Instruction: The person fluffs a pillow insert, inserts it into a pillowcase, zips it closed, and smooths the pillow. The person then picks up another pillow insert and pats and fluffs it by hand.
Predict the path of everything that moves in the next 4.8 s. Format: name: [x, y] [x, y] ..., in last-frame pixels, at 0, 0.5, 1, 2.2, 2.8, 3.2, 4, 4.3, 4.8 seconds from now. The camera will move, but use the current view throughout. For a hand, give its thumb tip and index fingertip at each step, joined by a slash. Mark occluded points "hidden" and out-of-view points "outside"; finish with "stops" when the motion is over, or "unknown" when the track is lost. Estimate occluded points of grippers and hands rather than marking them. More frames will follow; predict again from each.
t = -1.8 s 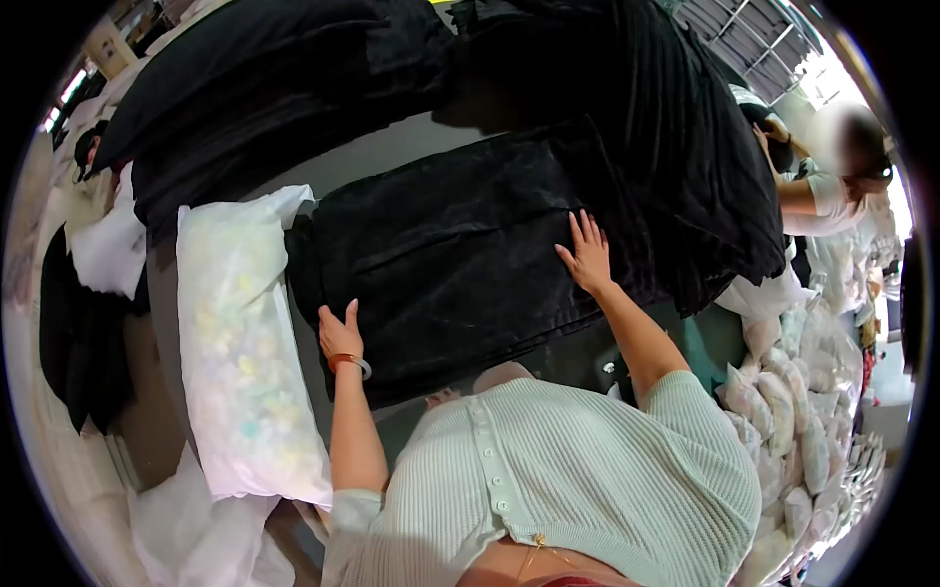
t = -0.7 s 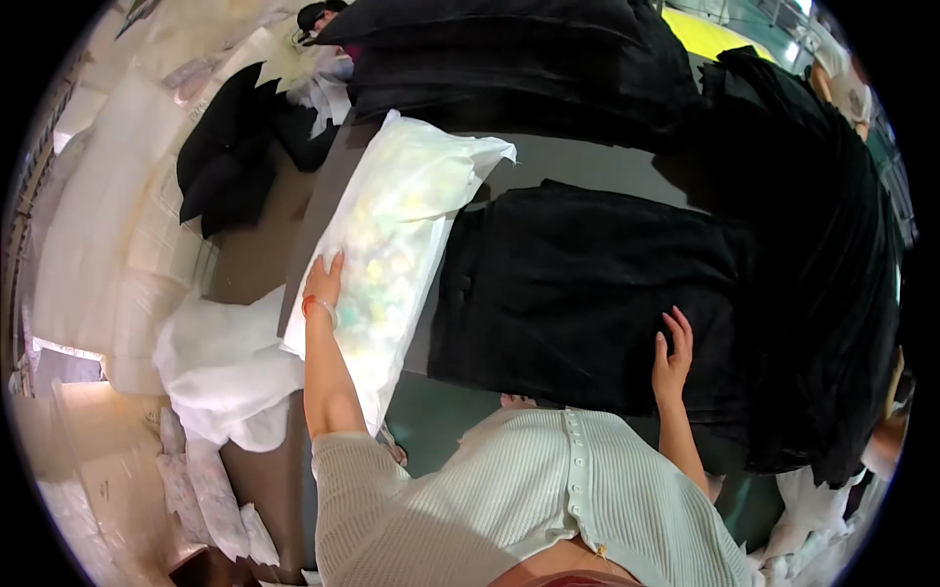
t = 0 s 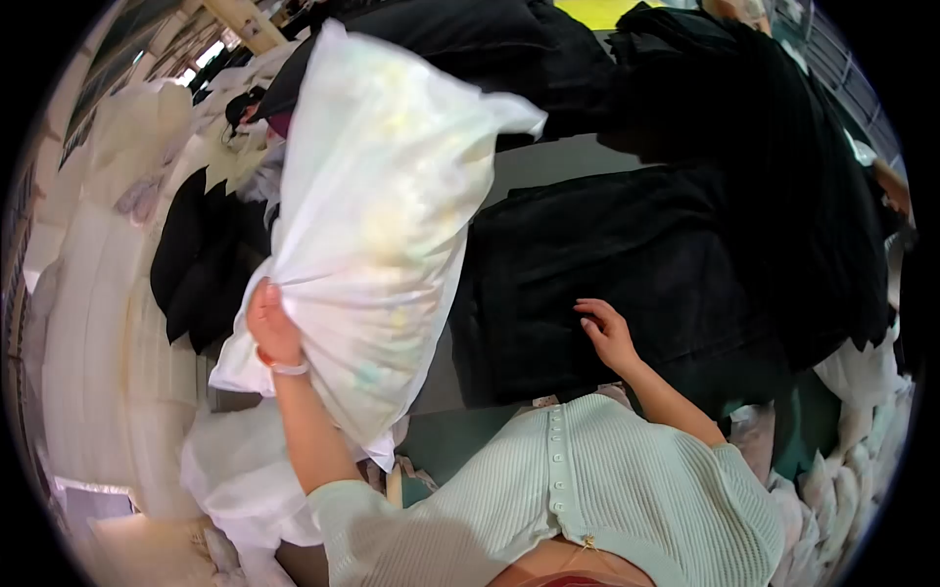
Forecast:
white pillow insert with pastel filling: [374, 235] [596, 243] [601, 235] [557, 264] [553, 258] [550, 273] [575, 249] [578, 258] [571, 275]
left hand: [268, 283]/[277, 279] [591, 263]/[600, 225] [646, 247]/[643, 216] [684, 261]/[685, 232] [622, 255]/[611, 211] [671, 277]/[676, 245] [635, 170]/[623, 136] [675, 274]/[654, 223] [667, 238]/[636, 189]
right hand: [584, 321]/[579, 307] [698, 262]/[665, 245] [670, 269]/[650, 257] [711, 242]/[683, 230] [691, 259]/[665, 251] [729, 256]/[690, 248] [695, 191]/[669, 186] [679, 184]/[648, 190] [686, 202]/[665, 210]

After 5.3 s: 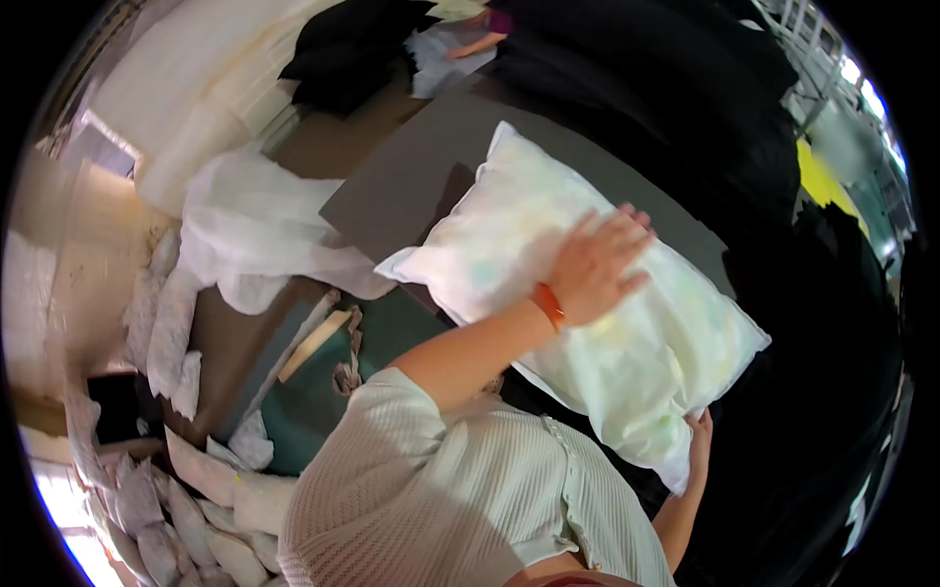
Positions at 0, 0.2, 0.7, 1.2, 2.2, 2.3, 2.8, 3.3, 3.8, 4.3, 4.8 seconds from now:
white pillow insert with pastel filling: [585, 301] [566, 305] [516, 280] [524, 271] [594, 278] [590, 278] [639, 293] [633, 300] [635, 308] [633, 318] [631, 308]
left hand: [643, 278]/[648, 234] [540, 282]/[534, 237] [422, 326]/[428, 318] [417, 277]/[433, 259] [479, 134]/[496, 114] [562, 178]/[581, 156] [608, 215]/[615, 183] [626, 207]/[624, 175] [624, 255]/[641, 220] [655, 308]/[683, 277] [662, 310]/[684, 269]
right hand: [685, 413]/[687, 393] [752, 398]/[771, 374] [437, 259]/[450, 224] [467, 246]/[475, 236] [572, 244]/[593, 203] [570, 258]/[592, 211] [603, 245]/[620, 209] [634, 213]/[661, 197] [620, 266]/[646, 236] [678, 321]/[703, 295] [682, 315]/[706, 289]

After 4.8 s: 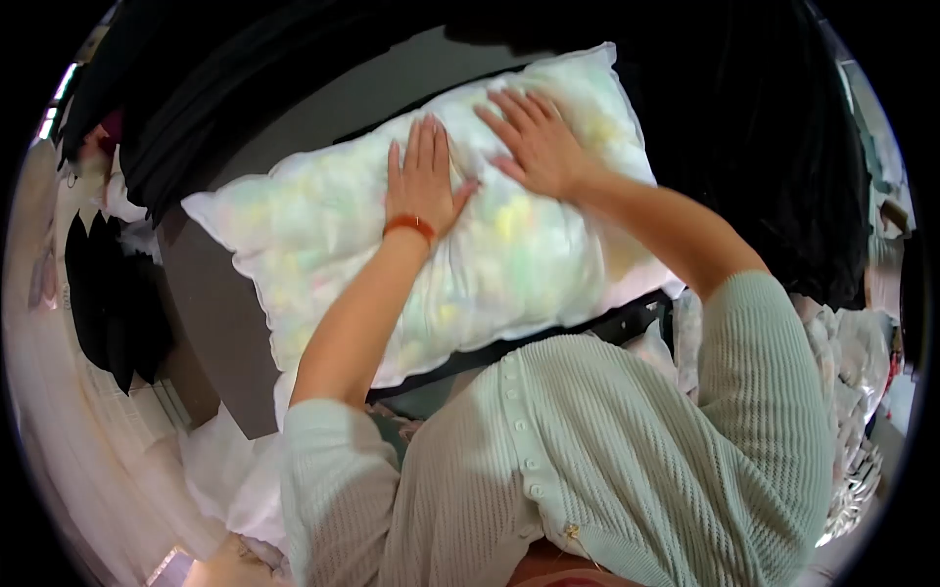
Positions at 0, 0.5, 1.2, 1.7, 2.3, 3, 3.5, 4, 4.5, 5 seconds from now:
white pillow insert with pastel filling: [448, 227] [466, 225] [477, 224] [491, 223] [453, 262] [453, 295] [473, 208] [721, 301] [658, 343] [498, 296]
black velvet pillowcase: [478, 338] [478, 338] [478, 338] [478, 338] [478, 338] [478, 338] [478, 338] [478, 338] [487, 247] [379, 318]
left hand: [473, 179]/[436, 124] [486, 208]/[451, 141] [369, 226]/[342, 180] [398, 256]/[368, 204] [368, 299]/[329, 259] [468, 310]/[409, 273] [543, 247]/[536, 222] [326, 251]/[326, 241] [445, 183]/[448, 178] [363, 100]/[370, 88]
right hand: [494, 159]/[479, 108] [516, 193]/[505, 128] [485, 202]/[490, 130] [490, 254]/[498, 182] [579, 251]/[587, 194] [462, 268]/[473, 194] [495, 151]/[499, 118] [803, 302]/[806, 271] [756, 338]/[775, 309] [463, 245]/[484, 217]

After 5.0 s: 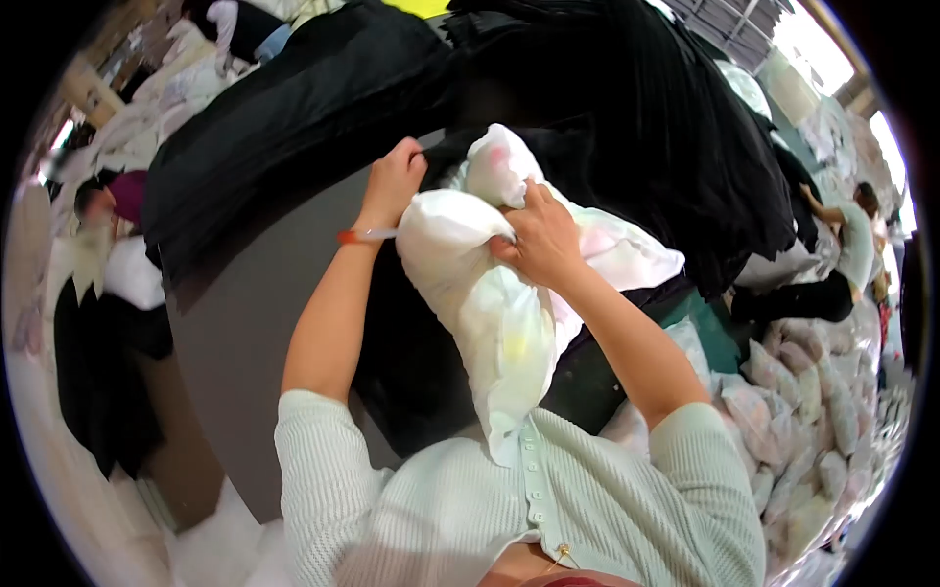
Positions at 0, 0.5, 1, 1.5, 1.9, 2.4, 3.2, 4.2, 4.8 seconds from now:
white pillow insert with pastel filling: [521, 279] [510, 270] [493, 255] [473, 271] [491, 265] [502, 272] [481, 278] [542, 277] [525, 276]
black velvet pillowcase: [419, 338] [579, 150] [607, 149] [660, 143] [652, 140] [609, 129] [485, 156] [358, 258] [402, 228]
left hand: [420, 155]/[420, 150] [452, 201]/[464, 166] [522, 107]/[519, 105] [567, 131]/[561, 124] [569, 153]/[560, 146] [545, 160]/[534, 157] [394, 226]/[385, 227] [430, 260]/[412, 276] [409, 270]/[393, 280]
right hand: [493, 243]/[503, 226] [493, 241]/[505, 215] [532, 198]/[549, 165] [559, 173]/[564, 170] [524, 189]/[550, 158] [528, 184]/[549, 158] [476, 205]/[486, 176] [431, 297]/[427, 290] [413, 305]/[416, 303]

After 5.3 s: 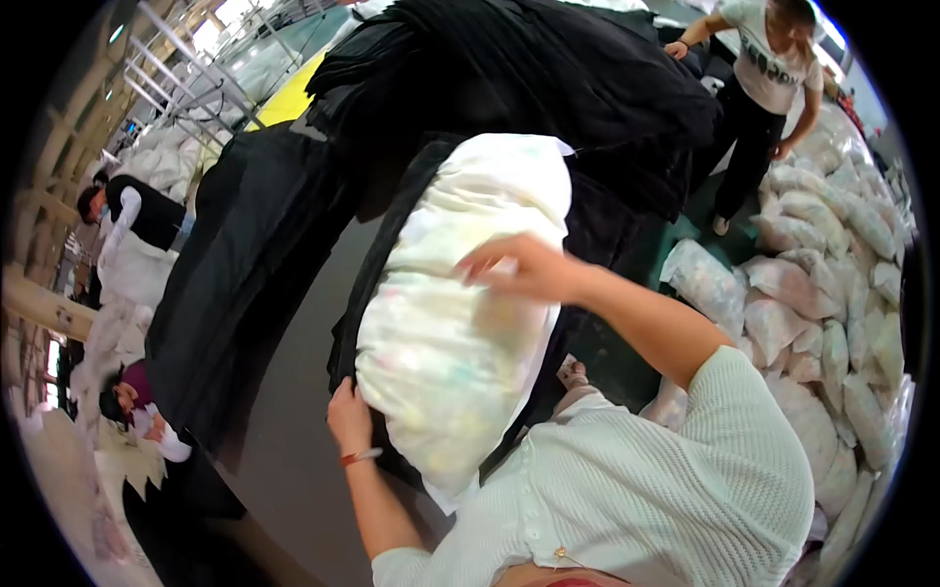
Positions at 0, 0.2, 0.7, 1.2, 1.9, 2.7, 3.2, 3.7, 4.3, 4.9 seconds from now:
white pillow insert with pastel filling: [458, 308] [458, 308] [430, 282] [430, 307] [451, 330] [449, 313] [426, 289] [466, 279] [445, 321] [430, 346]
black velvet pillowcase: [379, 264] [569, 280] [550, 253] [537, 266] [570, 229] [565, 282] [502, 331] [554, 254] [501, 359] [474, 408]
left hand: [361, 380]/[353, 378] [362, 290]/[345, 277] [506, 168]/[505, 121] [486, 218]/[511, 192] [550, 212]/[558, 219] [476, 360]/[502, 320] [418, 323]/[440, 276] [522, 325]/[520, 324] [390, 426]/[390, 416] [459, 441]/[443, 442]
right hand: [482, 283]/[459, 270] [570, 209]/[566, 210] [541, 236]/[520, 227] [526, 237]/[523, 238] [562, 216]/[557, 213] [551, 231]/[542, 224] [476, 343]/[467, 311] [487, 387]/[506, 373] [467, 327]/[451, 314] [470, 400]/[455, 418]

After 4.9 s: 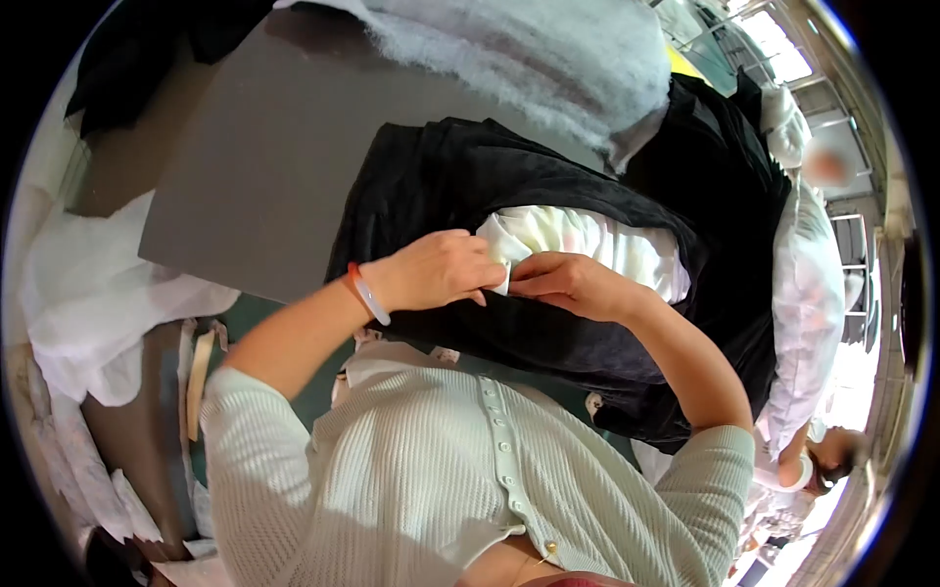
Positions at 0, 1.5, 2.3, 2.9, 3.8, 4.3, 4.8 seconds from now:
white pillow insert with pastel filling: [573, 247] [559, 254] [565, 238] [514, 209] [631, 296] [609, 290] [603, 265]
black velvet pillowcase: [536, 308] [558, 294] [568, 267] [563, 265] [568, 270] [564, 280] [568, 283]
left hand: [483, 298]/[486, 282] [539, 322]/[524, 291] [567, 265]/[549, 246] [497, 187]/[489, 185] [450, 161]/[441, 163] [448, 153]/[444, 156] [470, 165]/[465, 168]
right hand: [537, 301]/[514, 288] [559, 305]/[517, 267] [543, 187]/[555, 199] [514, 244]/[540, 214] [509, 257]/[497, 194] [512, 260]/[509, 207] [508, 264]/[497, 215]

